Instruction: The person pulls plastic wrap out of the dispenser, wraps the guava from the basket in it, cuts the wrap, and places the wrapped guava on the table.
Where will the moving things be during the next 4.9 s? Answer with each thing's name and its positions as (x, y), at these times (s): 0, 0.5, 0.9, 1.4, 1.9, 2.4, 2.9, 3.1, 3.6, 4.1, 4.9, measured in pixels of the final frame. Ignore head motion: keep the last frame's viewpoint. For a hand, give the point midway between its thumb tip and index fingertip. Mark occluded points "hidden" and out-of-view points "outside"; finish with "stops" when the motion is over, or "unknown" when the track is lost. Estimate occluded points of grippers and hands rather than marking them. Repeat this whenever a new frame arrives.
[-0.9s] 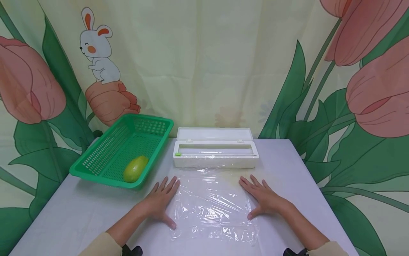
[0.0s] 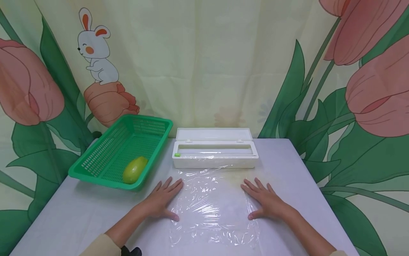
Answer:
left hand: (183, 201) (184, 185) (190, 181) (189, 183) (186, 179) (184, 177) (182, 172) (180, 170) (175, 168) (168, 165) (158, 163)
right hand: (247, 202) (246, 187) (239, 179) (240, 181) (244, 178) (249, 174) (257, 168) (257, 166) (256, 162) (255, 159) (255, 159)

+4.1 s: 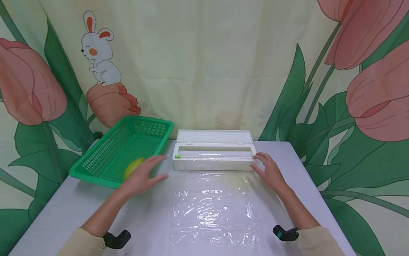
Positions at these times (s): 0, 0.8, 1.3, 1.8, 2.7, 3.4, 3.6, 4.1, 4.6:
left hand: (168, 166) (158, 164) (151, 163) (143, 163) (139, 168) stops

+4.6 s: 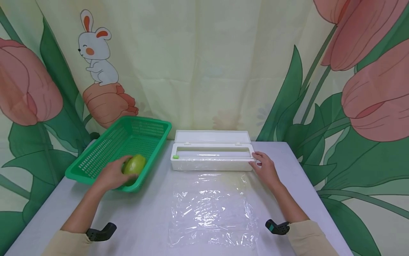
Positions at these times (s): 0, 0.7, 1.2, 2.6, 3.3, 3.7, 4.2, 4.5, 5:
green guava: (134, 167) (131, 163) (146, 159) (199, 179) (211, 183) (211, 184) (211, 186) stops
left hand: (135, 167) (132, 161) (146, 159) (202, 179) (214, 183) (213, 184) (212, 185) stops

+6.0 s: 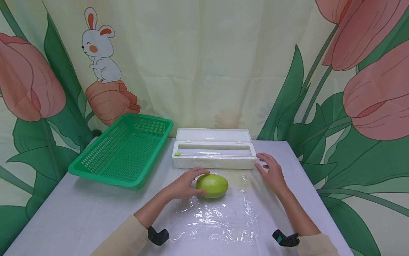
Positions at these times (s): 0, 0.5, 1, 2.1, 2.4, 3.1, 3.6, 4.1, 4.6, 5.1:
clear plastic wrap sheet: (213, 207) (213, 207) (213, 207) (213, 207) (213, 207) (213, 207) (213, 207) (213, 205) (213, 198) (214, 191)
left hand: (210, 184) (205, 183) (199, 186) (187, 198) (185, 205) (181, 222) (177, 234) (175, 231) (179, 214) (180, 203)
right hand: (258, 160) (256, 165) (255, 171) (255, 186) (252, 194) (250, 223) (252, 237) (251, 234) (253, 218) (256, 208)

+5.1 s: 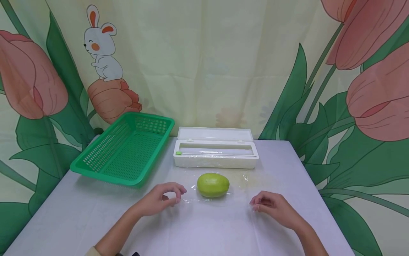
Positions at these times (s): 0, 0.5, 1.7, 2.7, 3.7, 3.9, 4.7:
green guava: (213, 185) (213, 185) (213, 185) (213, 185) (212, 178) (212, 175) (211, 173)
clear plastic wrap sheet: (215, 191) (216, 185) (215, 181) (214, 179) (214, 177) stops
left hand: (181, 202) (183, 192) (187, 174) stops
right hand: (257, 208) (256, 194) (256, 171) (249, 166) (247, 175) stops

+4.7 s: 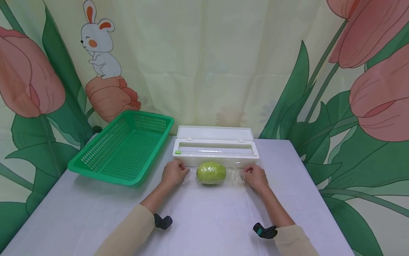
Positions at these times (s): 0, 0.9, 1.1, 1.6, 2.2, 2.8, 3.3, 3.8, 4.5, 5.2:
green guava: (211, 173) (212, 186) (212, 187) (212, 184) (211, 179) (211, 177) (211, 175) (211, 172) (211, 167) (211, 162)
clear plastic wrap sheet: (213, 174) (213, 183) (212, 183) (212, 181) (212, 177) (211, 175) (211, 174) (212, 171) (211, 167) (211, 162)
left hand: (188, 172) (198, 181) (203, 189) (206, 188) (206, 181) (206, 179) (206, 176) (208, 172) (206, 168) (208, 164)
right hand: (247, 174) (238, 180) (229, 187) (225, 187) (224, 183) (221, 177) (222, 174) (219, 175) (219, 166) (217, 164)

